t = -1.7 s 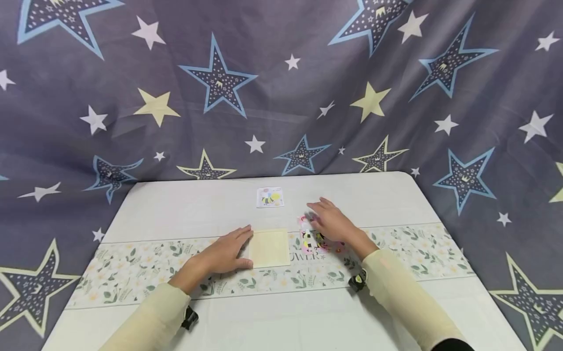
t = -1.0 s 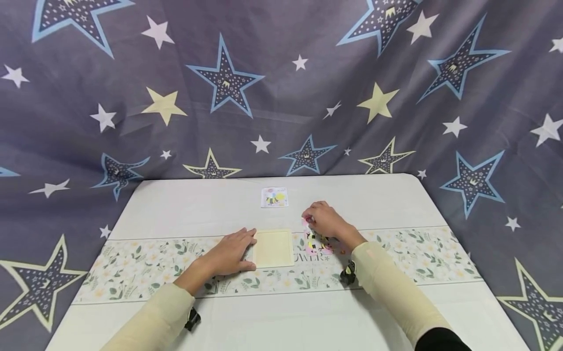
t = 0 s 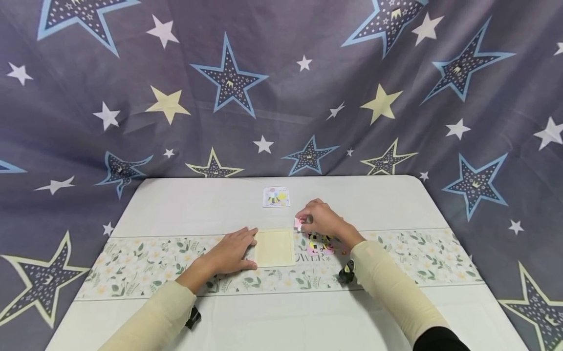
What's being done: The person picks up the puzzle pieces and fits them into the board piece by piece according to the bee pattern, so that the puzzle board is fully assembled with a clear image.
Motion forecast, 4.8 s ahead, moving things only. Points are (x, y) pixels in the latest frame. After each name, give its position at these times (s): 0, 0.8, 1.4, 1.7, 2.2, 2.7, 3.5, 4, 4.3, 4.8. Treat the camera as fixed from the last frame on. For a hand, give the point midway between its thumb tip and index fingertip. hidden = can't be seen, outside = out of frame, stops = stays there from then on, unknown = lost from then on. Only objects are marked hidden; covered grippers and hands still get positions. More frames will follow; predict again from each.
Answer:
pink and white corner puzzle piece: (298, 224) (276, 234) (264, 238) stops
right hand: (293, 222) (272, 231) (260, 236) (259, 236) (258, 237) (258, 233) (274, 224) (303, 217) (314, 218) (317, 221)

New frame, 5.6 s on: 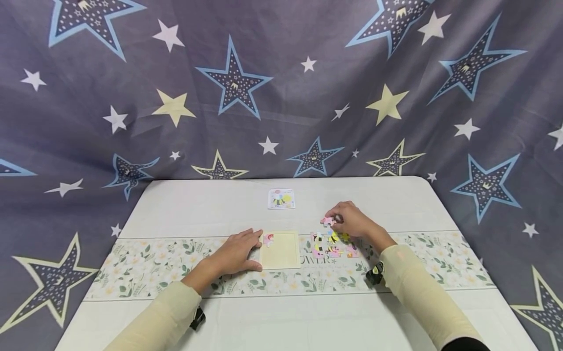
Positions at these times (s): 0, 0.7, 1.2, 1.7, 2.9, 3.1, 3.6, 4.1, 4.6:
pink and pale blue edge puzzle piece: (328, 221) (315, 225) (303, 231) (290, 235) (277, 239) stops
right hand: (322, 221) (309, 226) (297, 231) (285, 235) (272, 239) (272, 239) (273, 236) (288, 227) (310, 218)

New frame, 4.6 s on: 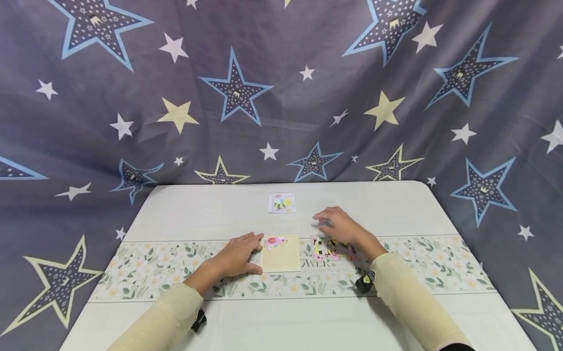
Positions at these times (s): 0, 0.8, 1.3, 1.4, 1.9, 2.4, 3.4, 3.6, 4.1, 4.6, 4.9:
pink flower corner puzzle piece: (345, 226) (345, 226) (345, 226) (344, 226) (344, 227) (337, 227) (306, 237) (300, 238) (290, 241) stops
right hand: (311, 222) (338, 224) (337, 226) (337, 226) (337, 226) (331, 226) (299, 234) (293, 235) (285, 239) stops

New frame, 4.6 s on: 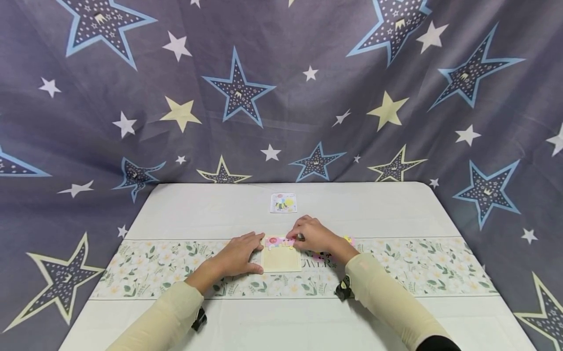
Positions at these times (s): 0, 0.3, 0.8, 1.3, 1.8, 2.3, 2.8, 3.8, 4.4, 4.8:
striped bee tail puzzle piece: (319, 243) (319, 243) (319, 243) (319, 243) (319, 243) (318, 243) (317, 243) (290, 247) (272, 252) (269, 252)
right hand: (284, 240) (284, 240) (284, 240) (295, 233) (307, 236) (310, 240) (310, 241) (285, 245) (268, 251) (264, 253)

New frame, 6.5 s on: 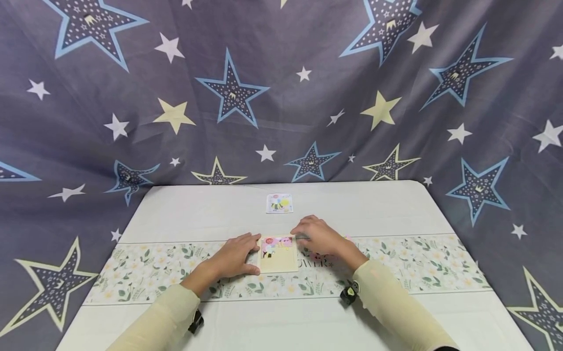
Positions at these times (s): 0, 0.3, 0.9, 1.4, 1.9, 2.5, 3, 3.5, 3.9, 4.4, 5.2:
bee body puzzle piece with blue wing: hidden hidden (330, 239) (332, 239) (332, 239) (317, 239) (303, 243) (286, 249) (278, 251) stops
right hand: (288, 237) (299, 232) (319, 236) (322, 239) (322, 239) (310, 237) (296, 239) (279, 246) (272, 250) stops

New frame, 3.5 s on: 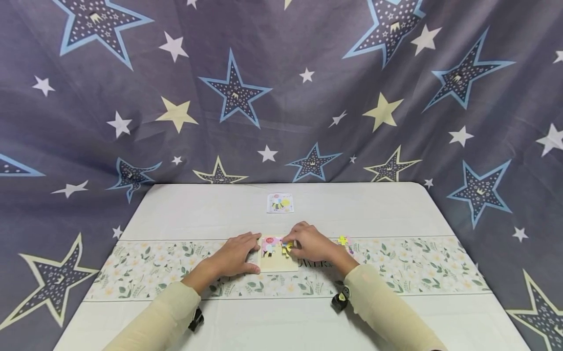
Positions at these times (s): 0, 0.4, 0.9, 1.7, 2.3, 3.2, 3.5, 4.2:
right hand: (280, 245) (273, 249) (271, 249) (272, 247) (289, 239) (316, 233) (325, 233) (337, 237)

